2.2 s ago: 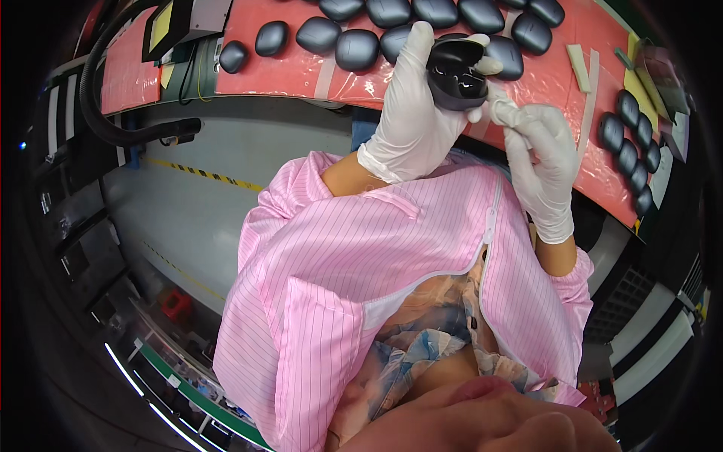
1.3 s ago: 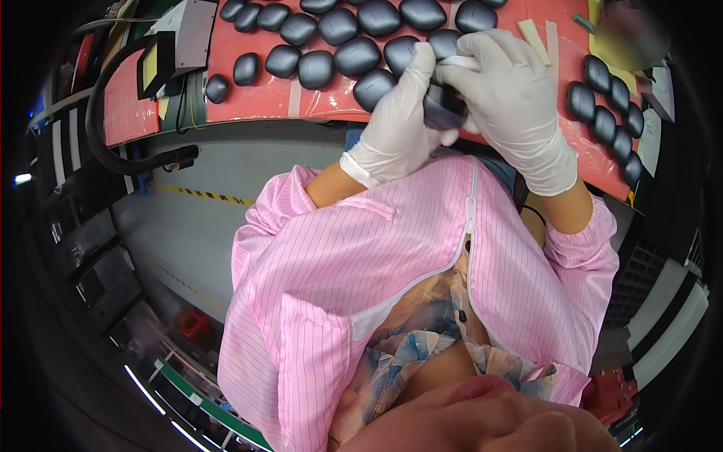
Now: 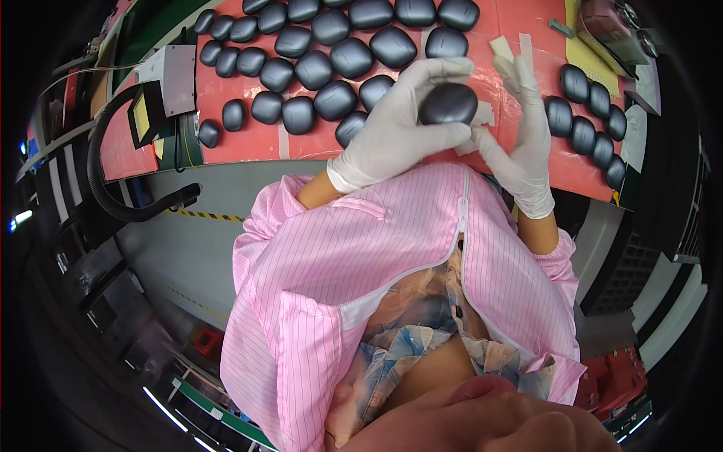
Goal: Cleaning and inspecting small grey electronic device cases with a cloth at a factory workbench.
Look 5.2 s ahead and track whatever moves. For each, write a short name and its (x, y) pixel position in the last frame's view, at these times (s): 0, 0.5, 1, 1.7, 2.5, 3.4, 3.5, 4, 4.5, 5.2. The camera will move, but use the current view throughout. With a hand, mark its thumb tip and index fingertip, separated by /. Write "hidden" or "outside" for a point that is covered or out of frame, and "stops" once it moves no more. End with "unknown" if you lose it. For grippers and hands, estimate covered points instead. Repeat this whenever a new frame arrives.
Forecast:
grey earbud charging case: (447, 106) (508, 90) (457, 80) (437, 110) (460, 97) (441, 93) (450, 92) (454, 112) stops
white cleaning cloth: (480, 119) (480, 119) (469, 130) (471, 107) (502, 120) (491, 111) (490, 110) (483, 105) (495, 94) (489, 137)
left hand: (463, 115)/(468, 72) (481, 134)/(473, 52) (465, 113)/(465, 63) (448, 134)/(447, 77) (476, 134)/(473, 67) (458, 125)/(452, 60) (466, 124)/(460, 58) (475, 146)/(475, 84) (474, 146)/(471, 80) (474, 154)/(472, 93)
right hand: (480, 123)/(509, 57) (501, 117)/(515, 82) (480, 133)/(479, 101) (484, 125)/(458, 107) (630, 91)/(639, 78) unknown

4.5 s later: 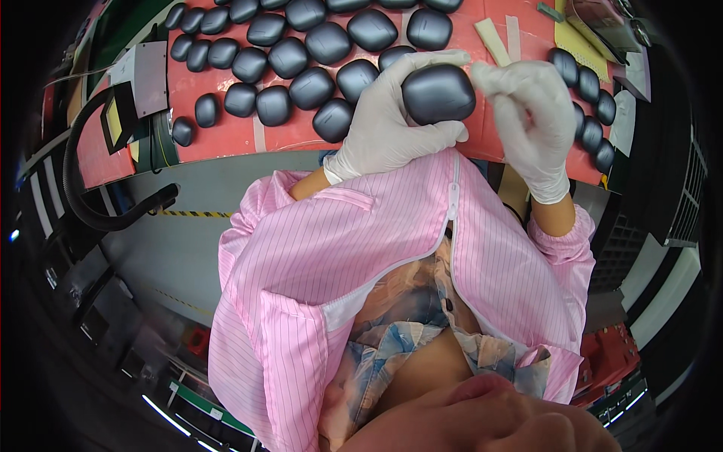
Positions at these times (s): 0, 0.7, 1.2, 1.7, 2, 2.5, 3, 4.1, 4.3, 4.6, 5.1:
grey earbud charging case: (438, 95) (439, 99) (509, 71) (524, 44) (535, 41) stops
grey earbud charging case: outside outside outside outside (472, 48) (438, 131) (405, 153) (215, 183) (259, 164) (283, 152) (274, 183)
white cleaning cloth: (483, 77) (479, 122) (479, 122) (479, 122) (479, 122) (479, 122) (479, 122) (363, 113) (253, 201) (287, 154) (297, 172)
left hand: (460, 131)/(456, 62) (460, 139)/(457, 76) (452, 108)/(455, 47) outside (471, 23)/(482, 37) (441, 156)/(432, 120) (399, 140)/(433, 120) (187, 182)/(218, 145) (215, 140)/(273, 113) (245, 113)/(321, 94) (257, 164)/(316, 98)
right hand: (498, 100)/(485, 88) (468, 123)/(474, 88) (511, 86)/(525, 52) (518, 42)/(529, 17) (484, 79)/(502, 31) (458, 118)/(451, 87) (495, 111)/(481, 86) (424, 102)/(407, 84) (320, 154)/(288, 159) (364, 120)/(327, 113) (370, 135)/(333, 132)

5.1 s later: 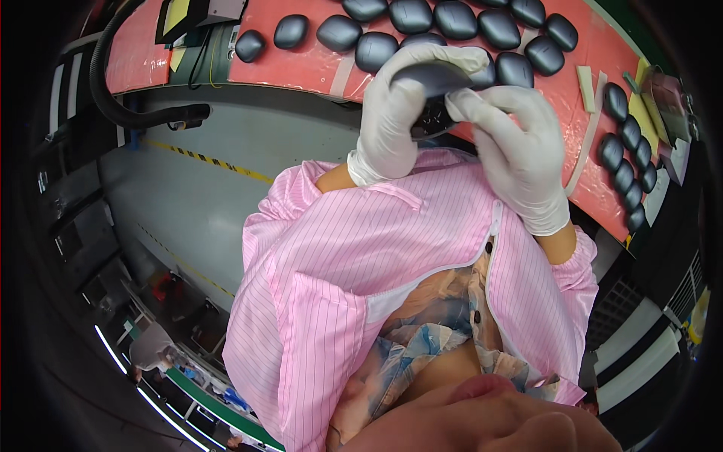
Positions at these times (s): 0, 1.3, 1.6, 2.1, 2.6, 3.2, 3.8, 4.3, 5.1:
grey earbud charging case: (432, 102) (454, 91) (467, 88) (484, 75) (478, 85) (472, 85) (493, 79) (492, 72) (481, 62)
white cleaning cloth: (458, 105) (526, 91) hidden (633, 97) (504, 89) (519, 83) (466, 105) (475, 103) (488, 100)
left hand: (405, 77)/(462, 55) (412, 60)/(475, 60) (412, 50)/(481, 59) (441, 37)/(495, 43) (448, 61)/(493, 54) (441, 71)/(488, 52) (455, 71)/(498, 55) (490, 90)/(485, 25) (448, 42)/(492, 35)
right hand: (486, 116)/(464, 95) (543, 110)/(532, 91) unknown

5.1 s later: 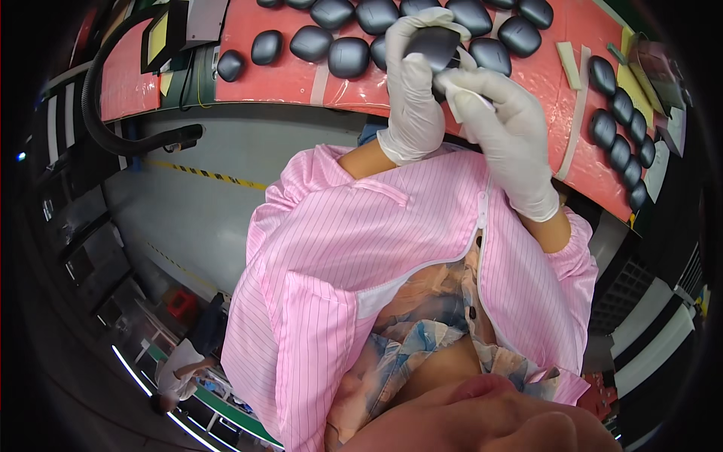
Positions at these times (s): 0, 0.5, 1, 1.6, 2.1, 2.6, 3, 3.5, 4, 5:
grey earbud charging case: (436, 56) (444, 68) (461, 72) (473, 95) (454, 75) (473, 81) (462, 92) (480, 113) (486, 104) (525, 113)
white cleaning cloth: (454, 93) (506, 96) (475, 91) (485, 61) (529, 96) (534, 96) (509, 94) (522, 116) stops
left hand: (404, 41)/(453, 24) (378, 28)/(465, 27) (407, 34)/(482, 44) (448, 29)/(502, 76) (404, 29)/(481, 63) (467, 73)/(497, 51) (457, 54)/(497, 61) (475, 77)/(508, 92) (495, 83)/(515, 85) (506, 148)/(515, 102)
right hand: (460, 105)/(437, 90) (497, 123)/(488, 108) (499, 112)/(485, 92) (498, 85)/(485, 63) (531, 101)/(524, 81) (527, 109)/(536, 89) (515, 120)/(516, 96) (488, 147)/(502, 72) (494, 132)/(544, 61) (582, 111)/(546, 79)

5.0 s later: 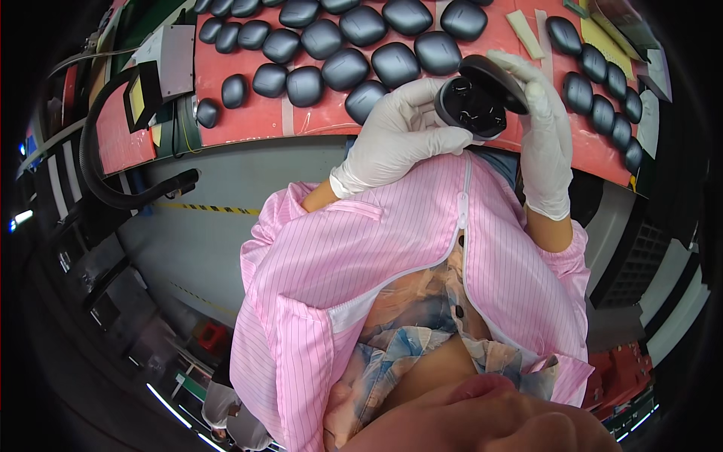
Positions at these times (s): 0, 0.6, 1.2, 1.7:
grey earbud charging case: (477, 99) (477, 101) (482, 101) (563, 38)
left hand: (464, 140)/(468, 90) (463, 133)/(471, 90) (465, 121)/(468, 93) (515, 47)/(519, 11)
right hand: (536, 79)/(493, 56) (532, 87)/(494, 67) (509, 108)/(496, 57) (568, 47)/(572, 21)

